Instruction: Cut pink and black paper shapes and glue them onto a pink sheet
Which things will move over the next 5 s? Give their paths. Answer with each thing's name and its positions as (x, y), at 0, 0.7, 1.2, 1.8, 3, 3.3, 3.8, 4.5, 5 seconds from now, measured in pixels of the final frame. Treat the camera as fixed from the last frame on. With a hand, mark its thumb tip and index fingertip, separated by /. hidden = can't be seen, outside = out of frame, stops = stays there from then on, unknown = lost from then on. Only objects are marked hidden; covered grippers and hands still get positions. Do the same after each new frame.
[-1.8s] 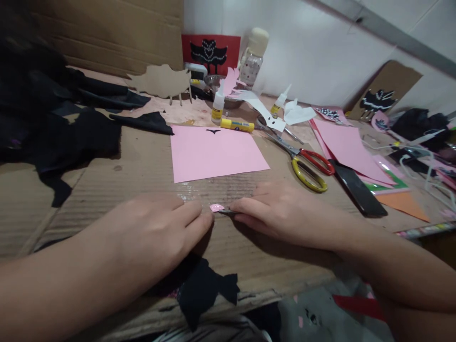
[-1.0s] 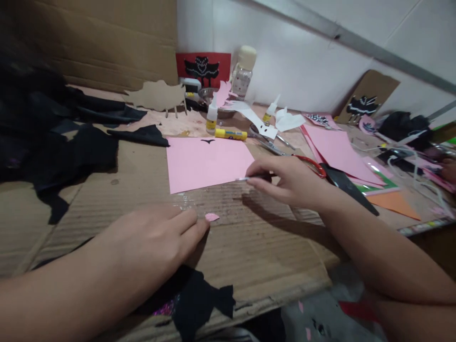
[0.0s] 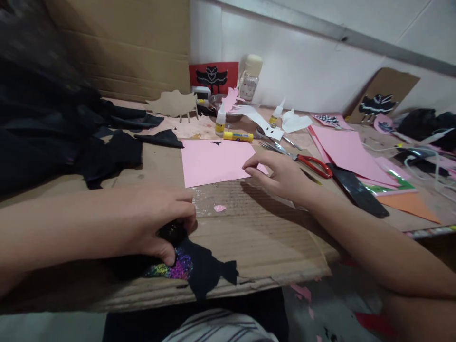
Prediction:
black fabric scrap with colorful glitter: (178, 263) (189, 201) hidden (235, 228) (232, 214) (233, 211) (230, 209) (230, 214) (233, 211)
left hand: (173, 238)/(185, 237) (199, 175)/(180, 184) (193, 162)/(202, 156) (218, 207)/(217, 217) (198, 198)/(201, 201) (203, 194)/(207, 198) (203, 195)/(202, 203) (193, 213)/(214, 208) (193, 213)/(214, 205)
right hand: (247, 169)/(243, 171) (205, 210)/(202, 185) unknown

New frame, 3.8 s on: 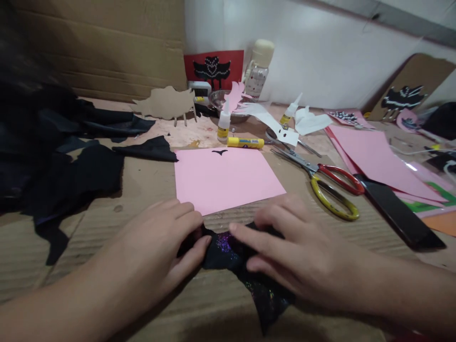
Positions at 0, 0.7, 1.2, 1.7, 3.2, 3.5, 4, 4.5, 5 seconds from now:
left hand: (203, 234)/(202, 241) (189, 261)/(217, 246) (190, 261)/(217, 241) (205, 278)/(230, 243) (205, 289)/(213, 251) stops
right hand: (244, 260)/(228, 233) (241, 293)/(221, 242) (250, 306)/(233, 242) (253, 310)/(232, 244) (245, 285)/(229, 246) (249, 294)/(227, 238) (239, 314)/(228, 242) (237, 310)/(226, 237) (239, 306)/(234, 240)

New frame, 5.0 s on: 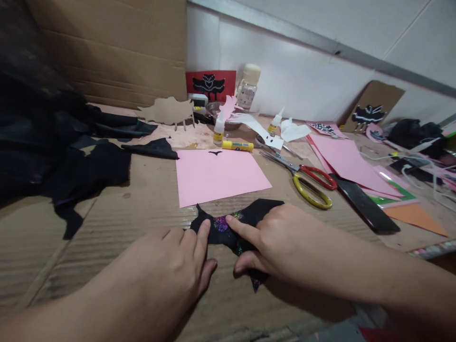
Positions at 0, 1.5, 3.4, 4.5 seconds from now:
left hand: (201, 262)/(208, 233) (200, 263)/(208, 235) (204, 259)/(211, 236) (194, 248)/(208, 228)
right hand: (231, 274)/(228, 224) (226, 273)/(218, 223) (231, 274)/(221, 225) (347, 203)/(353, 190)

